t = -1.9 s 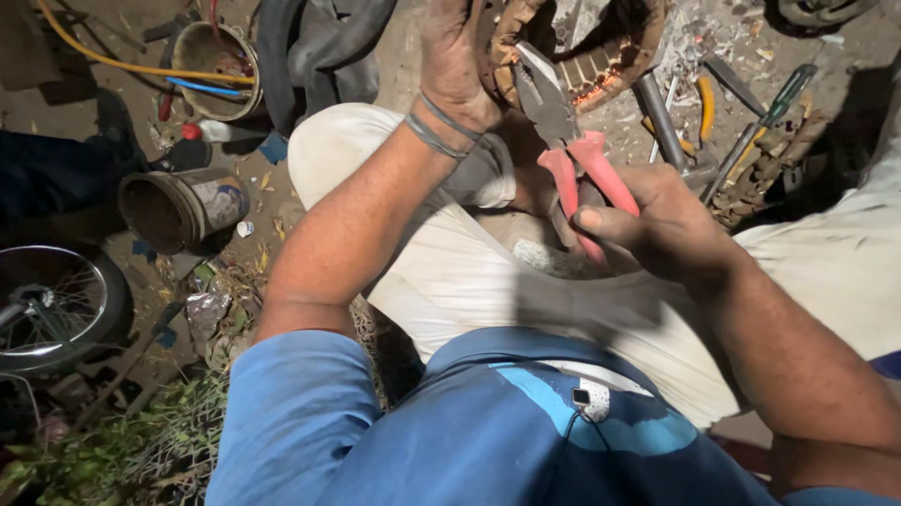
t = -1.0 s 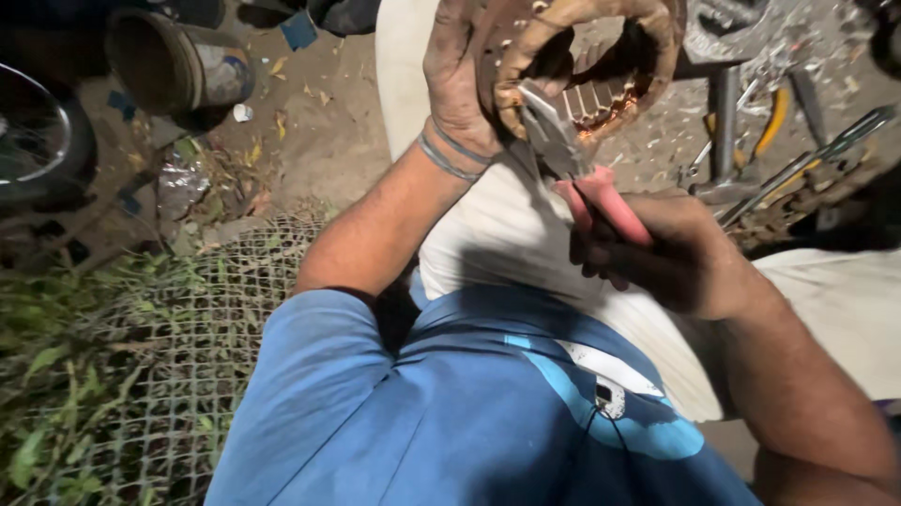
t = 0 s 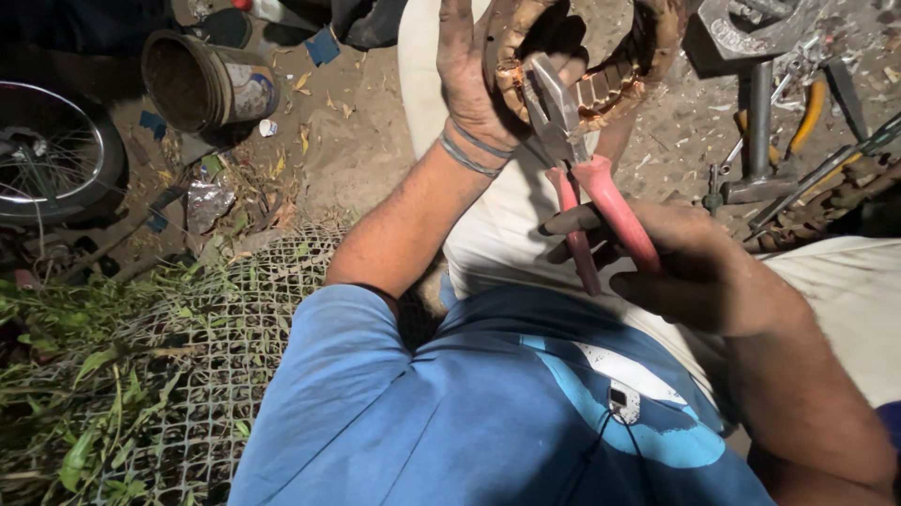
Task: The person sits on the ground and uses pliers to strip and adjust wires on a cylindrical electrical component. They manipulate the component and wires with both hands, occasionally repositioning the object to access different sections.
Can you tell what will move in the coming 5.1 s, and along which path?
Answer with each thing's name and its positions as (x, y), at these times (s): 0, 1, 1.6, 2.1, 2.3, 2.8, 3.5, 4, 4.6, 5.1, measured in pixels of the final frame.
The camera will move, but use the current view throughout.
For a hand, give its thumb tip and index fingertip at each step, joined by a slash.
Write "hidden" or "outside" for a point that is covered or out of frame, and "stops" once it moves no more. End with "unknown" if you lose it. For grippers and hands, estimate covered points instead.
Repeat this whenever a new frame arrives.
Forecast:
cylindrical motor stator with copper windings: (584, 42) (591, 40) (596, 6) (607, 9) (611, 10) (602, 19) (599, 22) (598, 31) (593, 33) (597, 24)
red-handled pliers: (577, 166) (602, 167) (702, 87) (711, 71) (711, 70) (688, 88) (737, 64) (696, 98) (676, 110) (681, 111)
left hand: outside/(532, 7) (472, 5)/(548, 5) outside unknown
right hand: (622, 294)/(580, 230) (631, 266)/(599, 188) (706, 179)/(701, 104) (703, 169)/(725, 84) (694, 169)/(728, 81) (670, 156)/(678, 135) (696, 138)/(706, 114) (676, 162)/(706, 111) (659, 173)/(674, 174) (660, 169)/(680, 139)

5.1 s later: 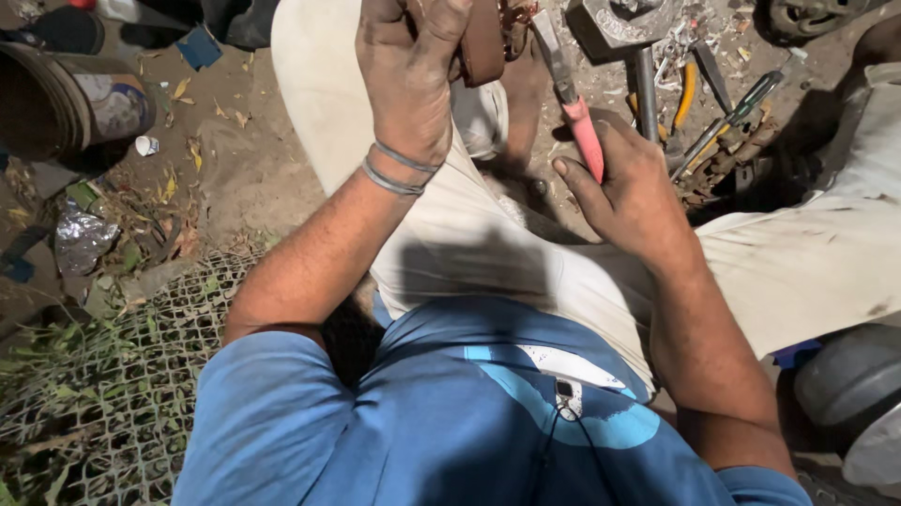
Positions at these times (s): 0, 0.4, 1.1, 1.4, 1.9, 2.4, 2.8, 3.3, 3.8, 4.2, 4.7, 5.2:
cylindrical motor stator with copper windings: (480, 22) (483, 33) (471, 40) (469, 39) (468, 34) (467, 32) (463, 37) (470, 42) stops
red-handled pliers: (573, 105) (578, 116) (555, 128) (559, 129) (559, 118) (566, 124) (573, 134) (549, 144) (558, 130) (570, 113) (580, 117) (557, 129)
left hand: (458, 2)/outside (488, 24)/(461, 8) (410, 6)/(445, 2) (409, 2)/outside (438, 17)/outside (414, 9)/outside (388, 3)/outside (376, 6)/outside stops
right hand: (562, 164)/(576, 133) (567, 179)/(591, 119) (548, 192)/(555, 165) (548, 187)/(559, 163) (553, 184)/(554, 157) (558, 187)/(564, 144) (563, 186)/(580, 154) (543, 213)/(542, 177) (542, 146)/(573, 153) (571, 151)/(579, 106) (574, 167)/(586, 96) (532, 166)/(561, 126)

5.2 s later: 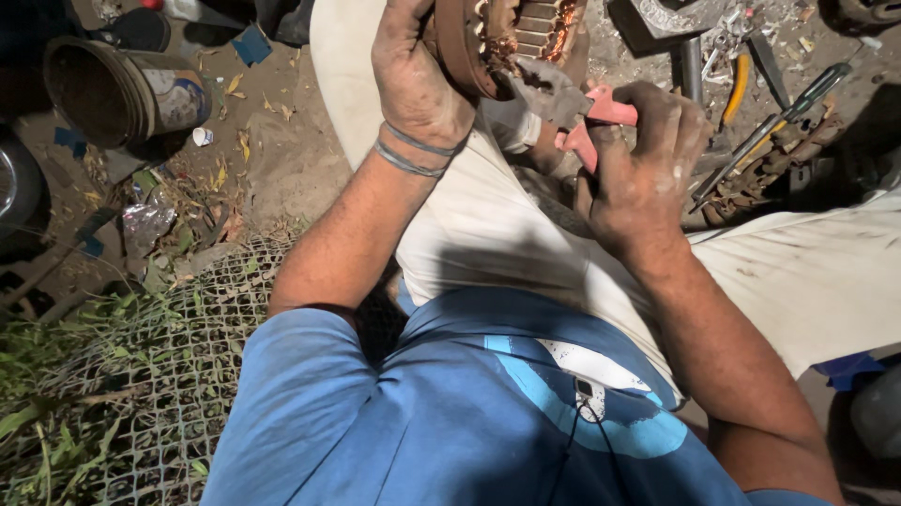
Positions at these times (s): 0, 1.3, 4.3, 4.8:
cylindrical motor stator with copper windings: (507, 31) (523, 23) (516, 50) (534, 56)
red-handled pliers: (591, 118) (607, 101) (582, 144) (559, 165)
left hand: outside outside/(479, 19) (451, 13)/(462, 1) (425, 17)/(484, 8)
right hand: (564, 156)/(596, 115) (602, 172)/(598, 101) (590, 198)/(595, 161) (577, 222)/(567, 216)

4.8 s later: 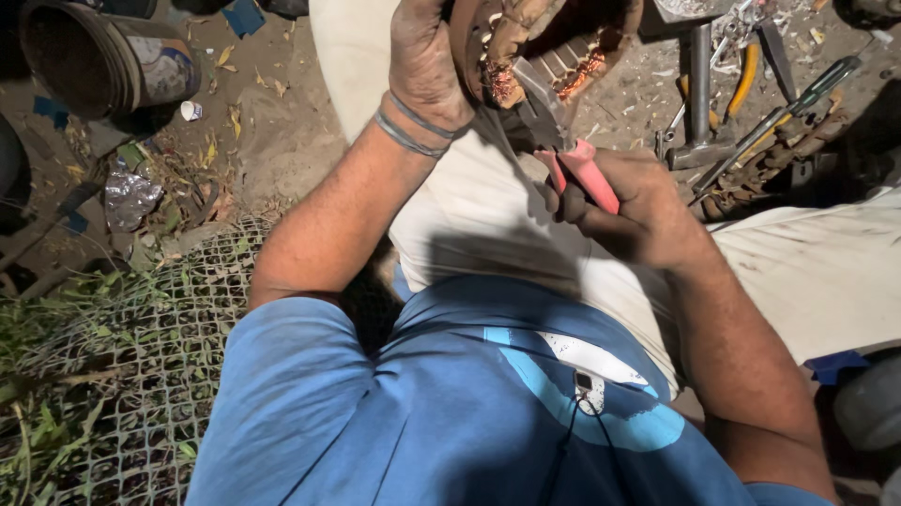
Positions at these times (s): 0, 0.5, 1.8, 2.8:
cylindrical motor stator with copper windings: (546, 34) (545, 38) (586, 78) outside
red-handled pliers: (566, 152) (563, 154) (671, 143) (671, 143)
left hand: outside outside (559, 116)/(531, 87) outside
right hand: (582, 212)/(572, 205) (574, 224)/(568, 224) (608, 101)/(604, 24) outside

